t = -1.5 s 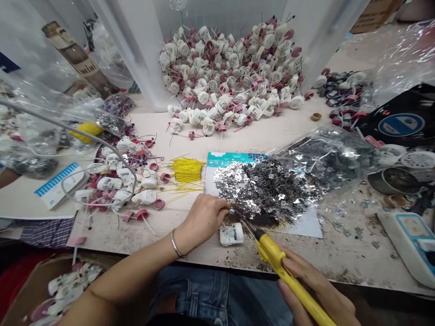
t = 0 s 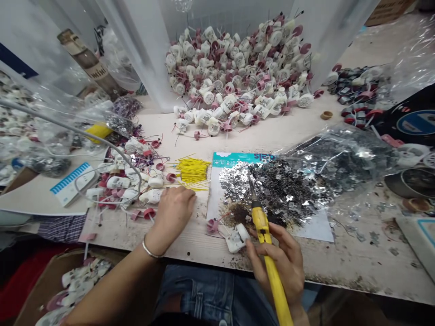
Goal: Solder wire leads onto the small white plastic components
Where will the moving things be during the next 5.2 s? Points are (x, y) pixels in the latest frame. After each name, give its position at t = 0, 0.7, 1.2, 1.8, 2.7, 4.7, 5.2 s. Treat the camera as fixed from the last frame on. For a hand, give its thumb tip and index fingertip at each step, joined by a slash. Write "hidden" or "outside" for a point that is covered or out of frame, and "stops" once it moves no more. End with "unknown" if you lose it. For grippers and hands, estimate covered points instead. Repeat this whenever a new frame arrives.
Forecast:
yellow soldering iron: (266, 246) (293, 274) (289, 280) (285, 288) (275, 258) hidden hidden
white plastic component with pink cap: (237, 238) (239, 242) (239, 242) (239, 242) (242, 247) (234, 231) (234, 230)
short yellow wire lead: hidden (223, 204) hidden hidden (240, 226) hidden hidden
left hand: (197, 199)/(197, 201) (216, 204)/(219, 205) (241, 219)/(238, 229) (240, 220)/(239, 229) (255, 230)/(258, 230) (225, 236)/(227, 240) (224, 235)/(227, 245)
right hand: (249, 243)/(254, 250) (288, 281)/(293, 283) unknown

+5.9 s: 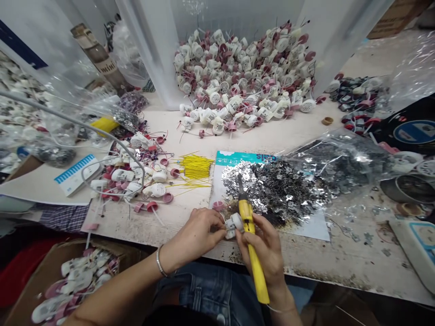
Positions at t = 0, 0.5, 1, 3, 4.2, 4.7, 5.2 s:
yellow soldering iron: (251, 237) (284, 234) (266, 230) hidden (289, 211) (291, 208) (310, 202)
white plastic component with pink cap: (233, 225) (182, 239) hidden hidden hidden hidden hidden
white plastic component with pink cap: hidden hidden hidden (218, 128) hidden (261, 194) (275, 188)
white plastic component with pink cap: hidden hidden hidden hidden hidden (218, 165) (228, 164)
left hand: (226, 233)/(226, 236) (177, 249)/(185, 225) (149, 243)/(150, 235) (225, 131)/(222, 132) unknown
right hand: (244, 237)/(241, 239) (269, 229)/(268, 232) (260, 226)/(258, 226) unknown

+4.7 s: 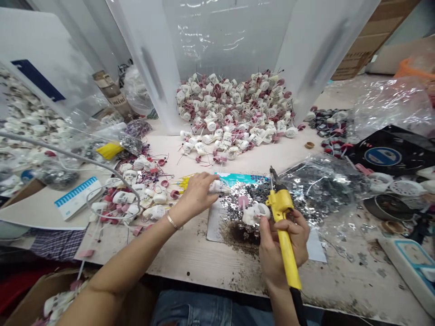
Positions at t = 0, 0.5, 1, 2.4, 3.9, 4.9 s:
yellow soldering iron: (283, 228) (298, 223) (313, 241) (313, 244) (256, 256) (296, 203)
white plastic component with pink cap: (256, 215) (268, 209) (278, 227) (278, 232) (233, 252) (231, 251)
white plastic component with pink cap: (216, 187) (225, 185) (223, 170) (241, 180) (220, 178) (271, 193)
left hand: (216, 195)/(220, 184) (229, 192)/(225, 182) (220, 170)/(220, 171) (244, 189)/(242, 184) (228, 186)/(223, 178) (242, 204)/(248, 203)
right hand: (264, 216)/(273, 227) (277, 211)/(288, 224) (288, 230)/(306, 249) (288, 235)/(302, 252) (241, 252)/(248, 263) (268, 197)/(291, 204)

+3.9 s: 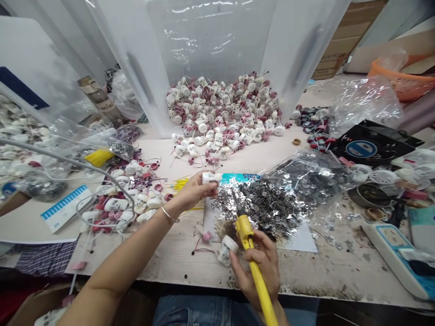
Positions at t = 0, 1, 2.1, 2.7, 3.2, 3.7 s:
yellow soldering iron: (250, 252) (283, 197) (263, 185) (291, 237) (246, 258) (250, 255)
white plastic component with pink cap: (211, 178) (259, 189) (238, 182) (209, 167) stops
left hand: (220, 186)/(215, 179) (234, 202)/(240, 201) (238, 194)/(238, 172) (209, 181)/(216, 179) (198, 240)/(195, 248) (216, 258)/(217, 263)
right hand: (236, 250)/(242, 260) (257, 194)/(279, 198) (245, 190)/(261, 190) (268, 232)/(281, 243) (234, 258)/(240, 266) (238, 256)/(241, 263)

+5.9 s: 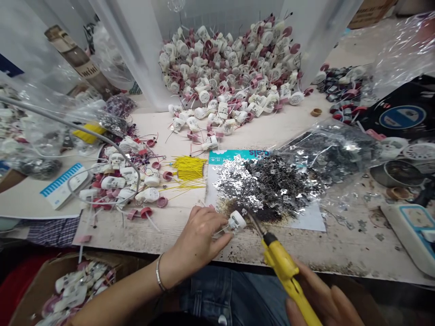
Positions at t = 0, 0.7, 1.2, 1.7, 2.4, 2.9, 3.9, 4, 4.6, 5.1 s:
yellow soldering iron: hidden (260, 237) (256, 250) (254, 250) (252, 235) (254, 235) (280, 273) (282, 276) (278, 274) (285, 254)
white plastic component with pink cap: (235, 223) (231, 236) stops
left hand: (230, 236)/(232, 225) (221, 212)/(223, 214) (219, 205)/(218, 208) (219, 206)/(218, 209) (221, 206)/(219, 209) (188, 192)/(189, 192) (236, 211)/(235, 219) (236, 211)/(234, 219) (238, 210)/(234, 219) (238, 219)/(238, 226)

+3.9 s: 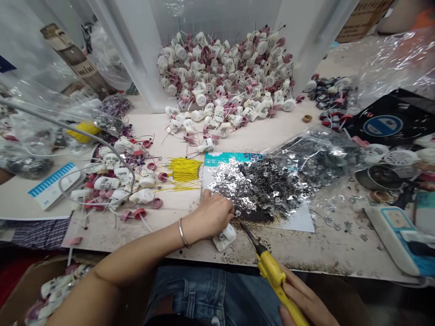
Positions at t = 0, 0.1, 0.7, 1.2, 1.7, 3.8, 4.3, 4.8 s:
yellow soldering iron: (270, 272) (272, 275) (269, 274) (276, 254) (240, 240) hidden hidden (271, 263)
white plastic component with pink cap: (225, 237) (225, 237) (225, 237) (225, 237) (222, 240) (227, 229) stops
left hand: (230, 213)/(228, 220) (230, 213)/(228, 220) (232, 212)/(228, 220) (231, 220)/(231, 227) (208, 212)/(215, 209) (217, 235)/(219, 245) stops

